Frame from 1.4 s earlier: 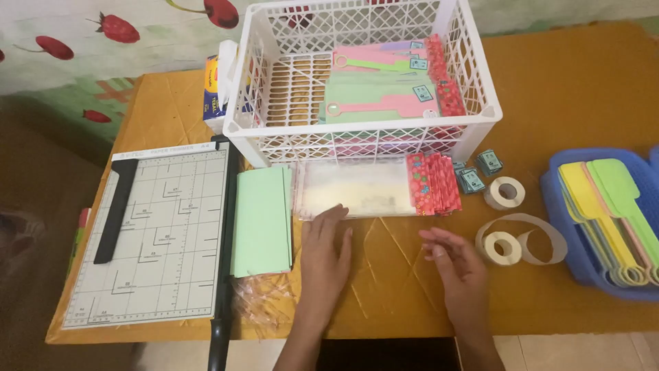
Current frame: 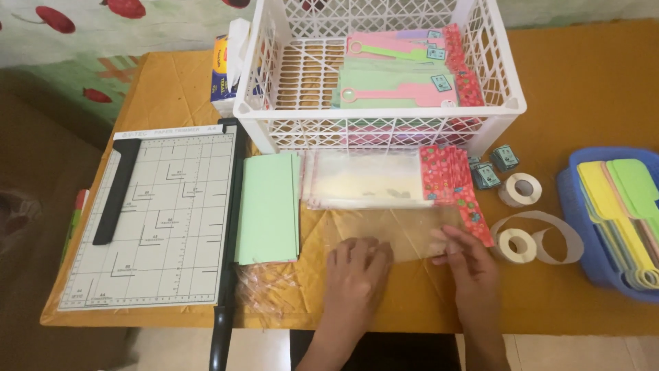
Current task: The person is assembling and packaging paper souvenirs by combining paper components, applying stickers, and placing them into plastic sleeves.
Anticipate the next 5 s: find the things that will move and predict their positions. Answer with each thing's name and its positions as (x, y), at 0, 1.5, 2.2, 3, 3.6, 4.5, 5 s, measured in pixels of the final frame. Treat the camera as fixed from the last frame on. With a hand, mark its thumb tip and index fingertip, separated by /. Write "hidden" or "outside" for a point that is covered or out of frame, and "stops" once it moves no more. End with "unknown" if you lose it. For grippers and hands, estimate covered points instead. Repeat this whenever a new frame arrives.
clear plastic sleeve with red patterned header: (407, 233) (414, 258) (398, 240) (381, 243) (385, 236) (379, 232) (379, 232)
left hand: (379, 257)/(386, 249) (396, 326)/(400, 323) (397, 309)/(403, 303) (372, 264)/(352, 246) (374, 260)/(356, 233) (306, 253)/(297, 234) (299, 259)/(284, 239)
right hand: (450, 245)/(445, 230) (450, 246)/(472, 210) (433, 247)/(447, 212) (420, 257)/(421, 226) (412, 257)/(422, 224) (407, 263)/(408, 234) (381, 263)/(383, 236)

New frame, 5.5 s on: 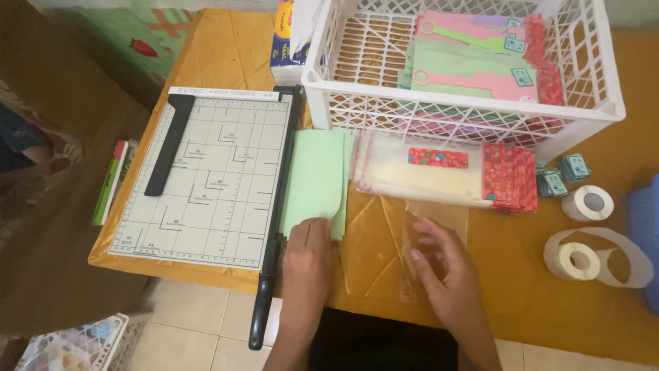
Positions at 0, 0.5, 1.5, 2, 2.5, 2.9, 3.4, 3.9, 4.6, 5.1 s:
light green paper card: (314, 183) (315, 184) (316, 184) (314, 181) (314, 183) (314, 182) (313, 183) (318, 183) (336, 185) (343, 187)
left hand: (329, 225)/(328, 234) (339, 239)/(328, 220) (329, 240)/(335, 230) (327, 225)/(328, 230) (328, 233)/(330, 247) (333, 240)/(328, 233) (331, 243)/(329, 234) (334, 243)/(328, 221) (298, 239)/(296, 210) (336, 264)/(331, 250)
right hand: (415, 254)/(419, 219) (394, 257)/(395, 225) (367, 260)/(366, 227) (350, 240)/(340, 224) (339, 230)/(329, 241) (341, 232)/(328, 229) (345, 233)/(329, 226) (342, 231)/(332, 229) (364, 223)/(354, 216) (375, 220)/(364, 213)

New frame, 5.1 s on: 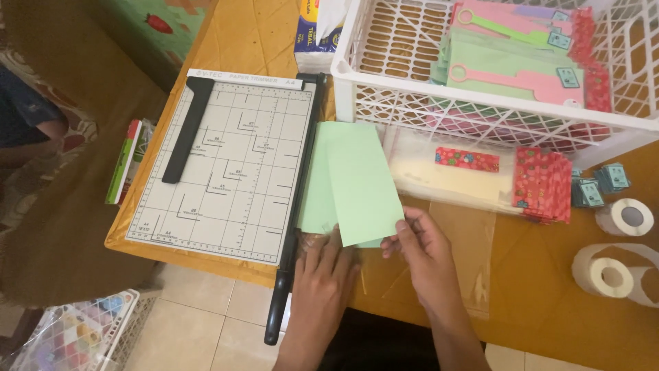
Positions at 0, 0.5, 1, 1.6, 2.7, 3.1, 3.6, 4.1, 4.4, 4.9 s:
light green paper card: (366, 184) (369, 185) (378, 191) (401, 211) (460, 234) (468, 232) (493, 229) (493, 228) (492, 230) (504, 232)
left hand: (355, 264)/(351, 250) (355, 262)/(338, 231) (341, 265)/(330, 220) (388, 254)/(381, 238) (441, 256)/(424, 271) (451, 255)/(435, 267) (448, 261)/(421, 238) (451, 288)/(425, 248) (451, 268)/(420, 230) (450, 263)/(424, 220)
right hand: (400, 223)/(388, 214) (400, 228)/(389, 219) (410, 240)/(402, 254) (443, 267)/(450, 292) (481, 273)/(499, 309) (489, 273)/(486, 290) (517, 274)/(509, 280) (517, 272)/(508, 274) (518, 273)/(510, 277) (528, 279)/(518, 281)

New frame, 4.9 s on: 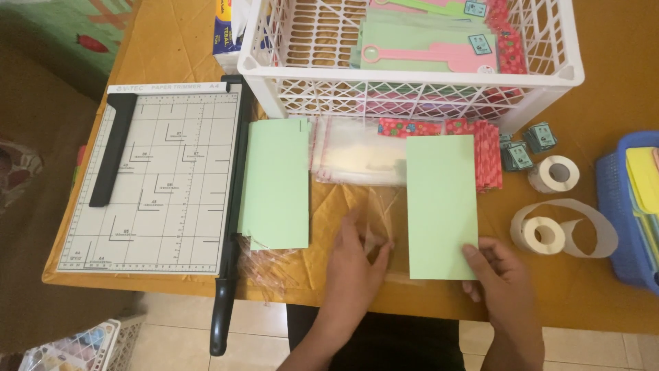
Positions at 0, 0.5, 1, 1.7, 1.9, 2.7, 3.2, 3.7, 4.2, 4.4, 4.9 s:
clear plastic sleeve with red patterned header: (398, 203) (397, 210) (385, 200) (392, 217) (398, 222) (398, 225) stops
light green paper card: (442, 206) (460, 207) (459, 257) (445, 318) (445, 333) (438, 324) (434, 315) (426, 304) (420, 294) (419, 291) (416, 288)
left hand: (388, 245)/(359, 205) (393, 256)/(361, 199) (389, 239)/(363, 199) (386, 238)/(370, 205) (390, 239)/(373, 209) (392, 248)/(375, 210) (390, 247)/(377, 206) (387, 249)/(372, 204) (391, 260)/(359, 212) (391, 260)/(375, 217) (391, 267)/(371, 222)
right hand: (467, 249)/(460, 252) (484, 249)/(478, 254) (501, 291)/(494, 274) (488, 350)/(480, 312) (491, 359)/(483, 322) (480, 348)/(466, 314) (474, 345)/(468, 309) (460, 339)/(460, 304) (458, 329)/(460, 297) (457, 328)/(457, 298) (453, 324)/(455, 297)

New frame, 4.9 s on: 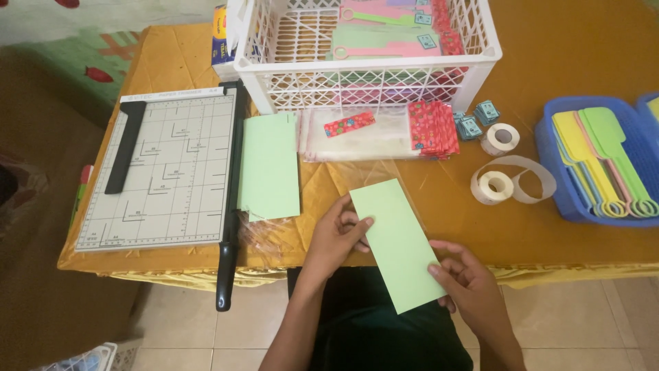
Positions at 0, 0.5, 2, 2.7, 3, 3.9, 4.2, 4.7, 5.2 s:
clear plastic sleeve with red patterned header: (372, 182) (376, 187) (380, 190) (378, 183) (378, 179) (369, 175) (367, 170) stops
light green paper card: (397, 244) (394, 234) (385, 196) (379, 187) (378, 181) (369, 178) (366, 173) stops
left hand: (371, 220)/(353, 190) (374, 227)/(361, 195) (375, 229)/(353, 189) (373, 227)/(351, 189) (371, 224)/(349, 188) (360, 233)/(338, 193) (360, 228)/(350, 199) (365, 216)/(353, 184) (391, 193)/(383, 162)
right hand: (431, 268)/(431, 249) (425, 260)/(428, 249) (405, 253)/(417, 229) (402, 245)/(412, 222) (422, 236)/(431, 217) (415, 226)/(426, 201) (414, 228)/(419, 204) (428, 222)/(437, 198) (453, 204)/(463, 181)

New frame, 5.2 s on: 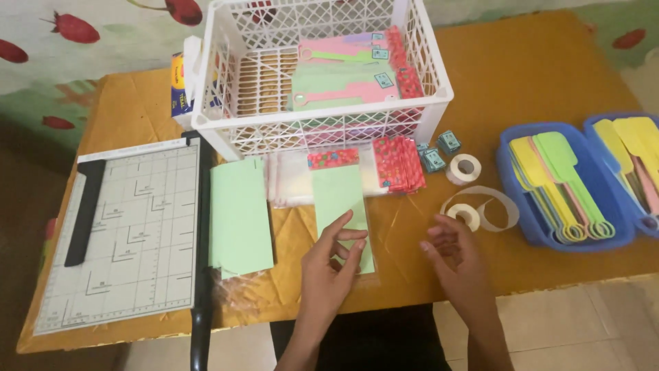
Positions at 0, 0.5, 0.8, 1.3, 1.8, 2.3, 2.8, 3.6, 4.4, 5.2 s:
small blue cartoon sticker: hidden hidden hidden (434, 160) (434, 160) (434, 160) (434, 160) (435, 160) (414, 199) (389, 246)
left hand: (361, 244)/(351, 213) (383, 225)/(370, 191) (392, 220)/(382, 189) (410, 208)/(400, 174) (413, 192)/(404, 159) (415, 180)/(406, 152) (419, 171)/(412, 144) (415, 170)/(409, 144) (401, 201)/(395, 181) (376, 246)/(376, 230)
right hand: (425, 245)/(433, 219) (429, 226)/(437, 202) (431, 221)/(439, 195) (442, 208)/(450, 183) (447, 193)/(455, 169) (449, 178)/(453, 160) (441, 175)/(445, 155) (439, 174)/(440, 152) (419, 214)/(420, 186) (400, 250)/(394, 233)

